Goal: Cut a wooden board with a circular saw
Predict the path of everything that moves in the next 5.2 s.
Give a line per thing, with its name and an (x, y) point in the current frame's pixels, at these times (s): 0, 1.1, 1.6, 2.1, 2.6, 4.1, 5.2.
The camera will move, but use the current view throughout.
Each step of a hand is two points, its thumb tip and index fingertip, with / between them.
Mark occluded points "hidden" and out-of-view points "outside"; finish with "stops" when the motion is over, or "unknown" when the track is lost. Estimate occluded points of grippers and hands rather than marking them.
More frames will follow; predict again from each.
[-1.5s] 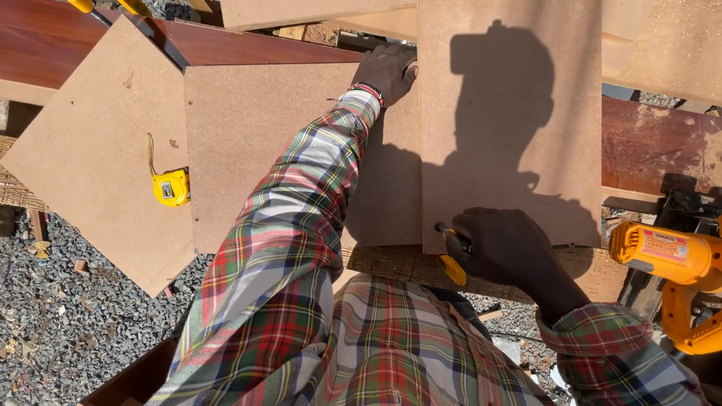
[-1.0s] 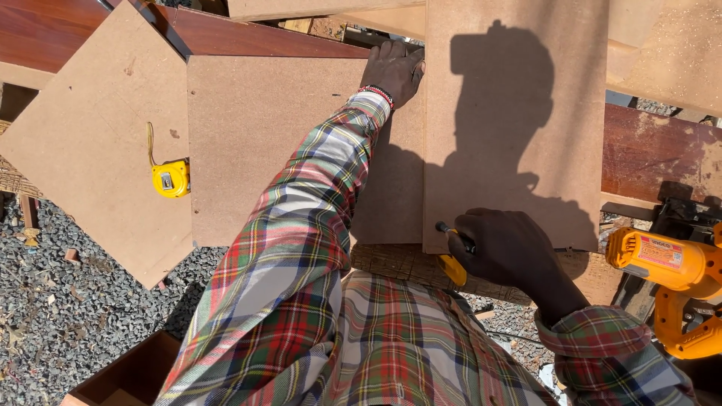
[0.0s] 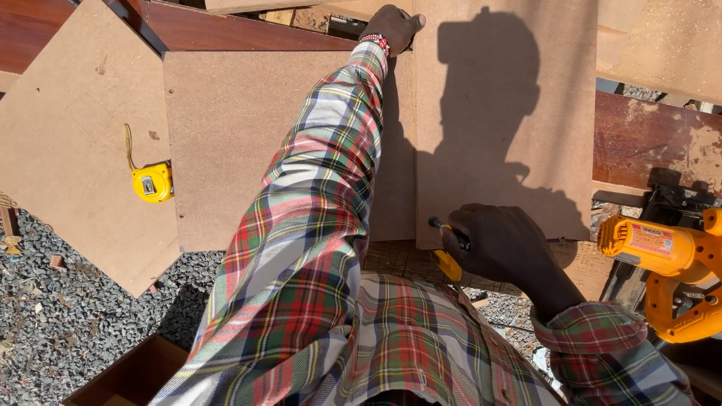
large MDF board: (505, 113) (503, 111) (504, 116) (507, 131) stops
yellow C-clamp: (446, 250) (446, 251) (447, 252) (445, 253) (454, 254) (431, 257) (434, 246)
left hand: (426, 15)/(401, 40) (425, 18)/(418, 20) (423, 15)/(412, 20) (405, 37)/(403, 29) (377, 161)/(379, 131) (432, 259)/(479, 238) (427, 189)/(461, 181)
right hand: (444, 233)/(462, 241) (448, 235)/(468, 244) (446, 234)/(467, 242) (437, 226)/(473, 243) (445, 245)/(441, 216) (429, 273)/(437, 231) (430, 270)/(444, 222)

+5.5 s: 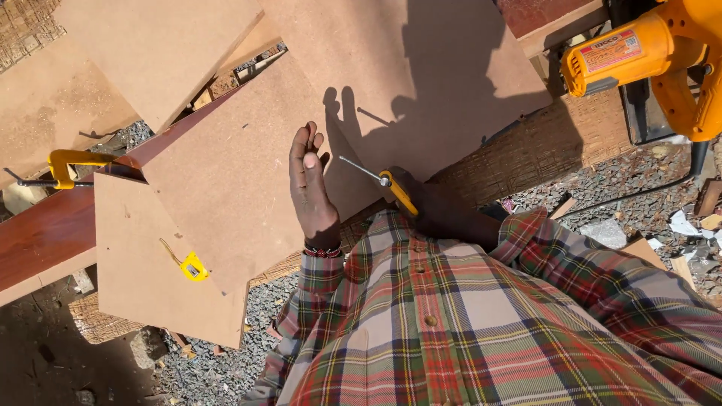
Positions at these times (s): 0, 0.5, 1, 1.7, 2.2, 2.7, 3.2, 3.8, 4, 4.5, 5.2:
rectangular MDF board: (254, 175) (254, 175) (254, 175) (295, 195) (283, 216) (307, 278) (385, 300) (421, 285) (418, 274) (437, 309) (422, 280)
large MDF board: (406, 62) (406, 62) (419, 66) (414, 66) (407, 67) (339, 81) (347, 106) (352, 105) (367, 126) (437, 166) (437, 166)
yellow C-clamp: (399, 194) (403, 197) (430, 194) (432, 194) (436, 194) (420, 188) (464, 172) (493, 153) (512, 158) stops
left hand: (318, 158)/(314, 130) (397, 174)/(341, 134) (324, 213)/(294, 192) (226, 269)/(258, 287) (225, 295)/(257, 304) (288, 380)/(323, 365) (404, 392)/(424, 375) (478, 370)/(449, 367) (463, 364)/(465, 355) (489, 374)/(498, 368) (487, 356)/(483, 340)
right hand: (399, 206)/(391, 169) (397, 202)/(403, 202) (425, 210)/(430, 207) (420, 193)/(433, 199) (422, 196)/(435, 200) (430, 184)/(424, 179) (450, 165)/(440, 160) (481, 146)/(479, 150) (498, 131)/(498, 123) (492, 277)/(483, 292) outside

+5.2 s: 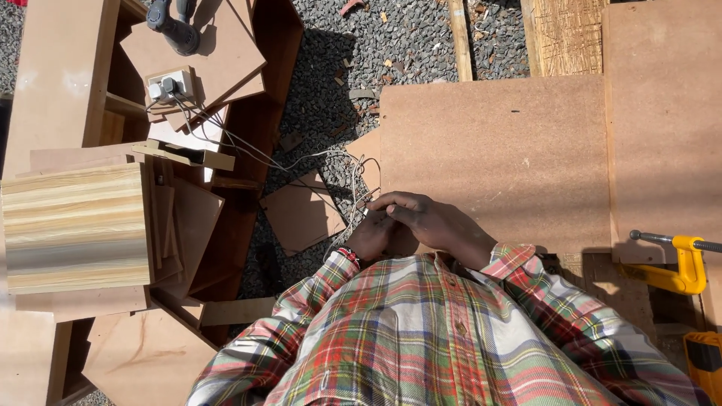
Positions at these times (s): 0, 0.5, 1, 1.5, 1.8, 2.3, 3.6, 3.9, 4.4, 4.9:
rectangular MDF board: (494, 167) (494, 167) (466, 164) (483, 161) (476, 164) (484, 167) (494, 153) (475, 154) (481, 167) (486, 160)
orange circular saw: (705, 367) (705, 367) (705, 367) outside outside (600, 374) (581, 313) (570, 307) (607, 339) outside
left hand: (397, 213)/(399, 214) (360, 186)/(375, 210) (355, 196)/(357, 195) (359, 175)/(363, 197) (365, 170)/(359, 180) (377, 165)/(366, 182) (373, 166)/(358, 189) (353, 181)/(349, 169) (368, 178)/(362, 173) (376, 161)/(375, 171)

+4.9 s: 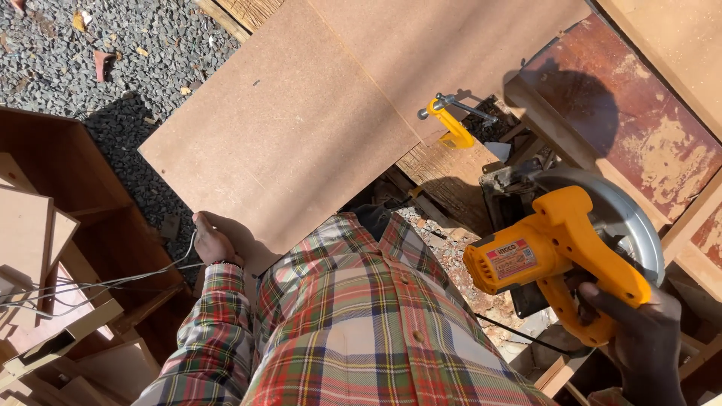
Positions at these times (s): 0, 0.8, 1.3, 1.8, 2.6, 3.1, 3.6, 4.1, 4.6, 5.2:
rectangular MDF board: (280, 133) (292, 105) (284, 89) (284, 89) (284, 89) hidden hidden hidden hidden hidden
orange circular saw: (564, 248) (539, 186) (525, 194) hidden hidden hidden hidden hidden hidden hidden
black power plug: (2, 302) (2, 302) (2, 302) (2, 302) (2, 302) (2, 302) (16, 272) (19, 274) stops
left hand: (194, 213)/(213, 214) (189, 162)/(215, 176) (175, 207)/(200, 201) (151, 282)/(161, 232) outside outside/(6, 309) (18, 275)/(17, 282) (20, 275)/(17, 279) (19, 274)/(13, 280) (23, 269)/(20, 280)
right hand: (582, 283)/(585, 267) (535, 227)/(539, 221) (538, 191)/(550, 154) (197, 290)/(186, 259) outside/(5, 288) outside outside/(32, 255) outside/(18, 264) outside/(24, 260) outside/(26, 259)

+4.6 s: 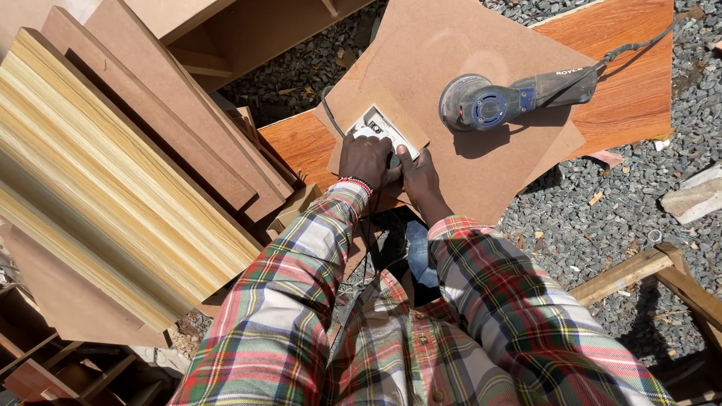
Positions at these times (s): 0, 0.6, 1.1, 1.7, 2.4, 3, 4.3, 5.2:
left hand: (394, 169)/(386, 152) (399, 173)/(383, 155) (397, 170)/(379, 153) (383, 158)/(382, 146) (370, 179)/(385, 150) (370, 176)/(391, 152) (382, 180)/(391, 154) (392, 168)/(378, 155)
right hand: (398, 144)/(408, 161) (400, 145)/(409, 161) (399, 145)/(408, 162) (401, 145)/(419, 147) (400, 157)/(415, 148) (402, 158)/(411, 154) stops

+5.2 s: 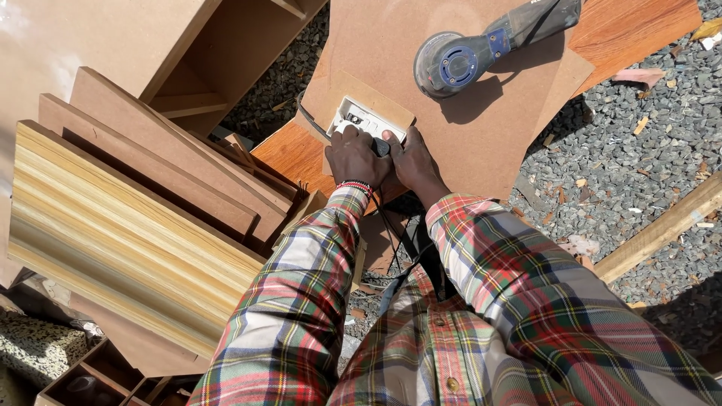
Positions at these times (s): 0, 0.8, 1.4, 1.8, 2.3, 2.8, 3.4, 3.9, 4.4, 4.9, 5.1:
black power plug: (380, 148) (380, 148) (327, 170) (372, 178) (365, 195) (365, 212) (371, 156) (379, 153) stops
left hand: (385, 157)/(369, 148) (389, 157)/(366, 156) (343, 174)/(325, 184) (392, 178)/(378, 176) (386, 195)/(380, 196) (382, 213)/(355, 209) (378, 164)/(358, 145) (384, 164)/(363, 139) (384, 161)/(364, 133) (385, 158)/(369, 142) (387, 158)/(371, 141)

